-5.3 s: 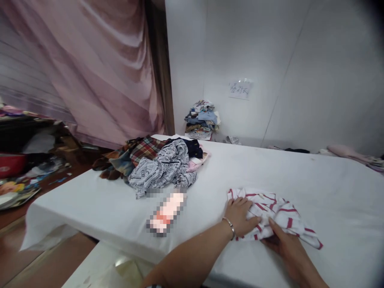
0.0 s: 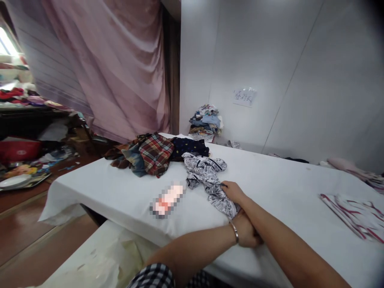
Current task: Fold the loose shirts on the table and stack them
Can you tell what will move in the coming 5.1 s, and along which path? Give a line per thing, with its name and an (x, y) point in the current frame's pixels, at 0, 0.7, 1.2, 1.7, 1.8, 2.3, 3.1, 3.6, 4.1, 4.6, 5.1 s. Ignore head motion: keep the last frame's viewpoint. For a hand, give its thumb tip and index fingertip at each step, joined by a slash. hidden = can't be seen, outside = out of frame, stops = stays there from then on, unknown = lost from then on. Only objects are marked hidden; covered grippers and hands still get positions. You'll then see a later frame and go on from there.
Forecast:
black and white newspaper-print shirt: (210, 180) (255, 204) (259, 210) (261, 200) (260, 197) (256, 199) (244, 200) (246, 202) (251, 195) (258, 203) (263, 202)
left hand: (265, 240)/(271, 229) (241, 199)/(240, 188) (237, 181)/(230, 176) (214, 155)/(213, 156) (208, 145)/(206, 147) (231, 170)/(229, 167) (240, 205)/(245, 207) (219, 176)/(217, 178) (284, 207)/(286, 204) (248, 214)/(246, 191) (242, 180)/(237, 182)
right hand: (221, 185)/(221, 185) (307, 196)/(302, 198) (313, 184)/(311, 188) unknown

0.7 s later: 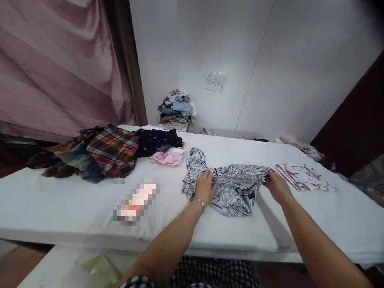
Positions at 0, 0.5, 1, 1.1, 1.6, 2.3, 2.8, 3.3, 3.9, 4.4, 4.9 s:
black and white newspaper-print shirt: (228, 186) (232, 190) (234, 180) (232, 179) (228, 182) (218, 185) (221, 186) (224, 179) (230, 185) (234, 183) (238, 182)
left hand: (216, 184)/(215, 174) (211, 168)/(205, 164) (187, 145)/(186, 147) (179, 135)/(177, 138) (205, 159)/(204, 155) (215, 190)/(219, 191) (194, 166)/(192, 168) (251, 184)/(252, 181) (222, 197)/(220, 176) (216, 166)/(211, 169) (221, 172)/(222, 173)
right hand: (267, 171)/(264, 172) (271, 160)/(270, 163) unknown

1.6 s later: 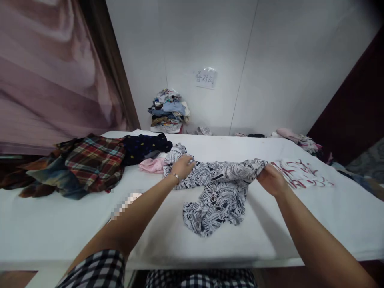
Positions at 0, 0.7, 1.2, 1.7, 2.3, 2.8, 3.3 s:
black and white newspaper-print shirt: (219, 188) (208, 193) (212, 193) (213, 187) (221, 192) (223, 191) (230, 187)
left hand: (195, 164)/(194, 160) (204, 199)/(210, 199) (184, 172)/(183, 175) (240, 193)/(242, 188) (214, 204)/(211, 181) (205, 173)/(201, 175) (211, 178)/(212, 179)
right hand: (262, 164)/(254, 162) (246, 186)/(241, 183) (266, 178)/(264, 176) (233, 184)/(229, 175) (253, 174)/(248, 167) (267, 162)/(263, 160) unknown

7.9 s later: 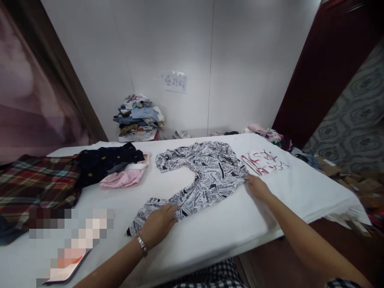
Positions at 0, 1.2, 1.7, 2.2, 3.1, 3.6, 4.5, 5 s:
black and white newspaper-print shirt: (203, 174) (205, 182) (202, 183) (197, 182) (205, 185) (205, 185) (209, 186) (211, 183)
left hand: (172, 219)/(179, 211) (158, 231)/(169, 231) (175, 204)/(177, 201) (216, 176)/(214, 167) (233, 155)/(233, 154) (228, 159)/(226, 159) (226, 158)/(226, 152) (233, 152)/(232, 148)
right hand: (250, 184)/(243, 177) (237, 171)/(238, 165) (240, 174)/(240, 176) (233, 194)/(230, 194) (237, 168)/(239, 159) (250, 176)/(250, 173) (249, 176)/(249, 170) (249, 155)/(250, 159)

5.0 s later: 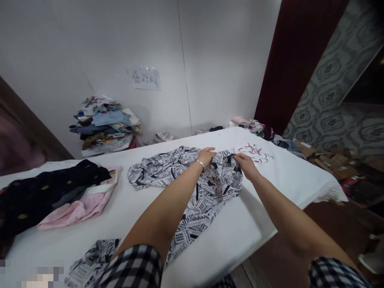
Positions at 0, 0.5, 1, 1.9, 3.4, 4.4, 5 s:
black and white newspaper-print shirt: (195, 194) (190, 195) (184, 202) (189, 195) (180, 197) (140, 143) (171, 213)
left hand: (216, 153)/(215, 149) (204, 167)/(204, 166) (138, 198)/(141, 194) (143, 193)/(149, 187) (118, 225)/(123, 212) outside/(2, 134) outside/(119, 276)

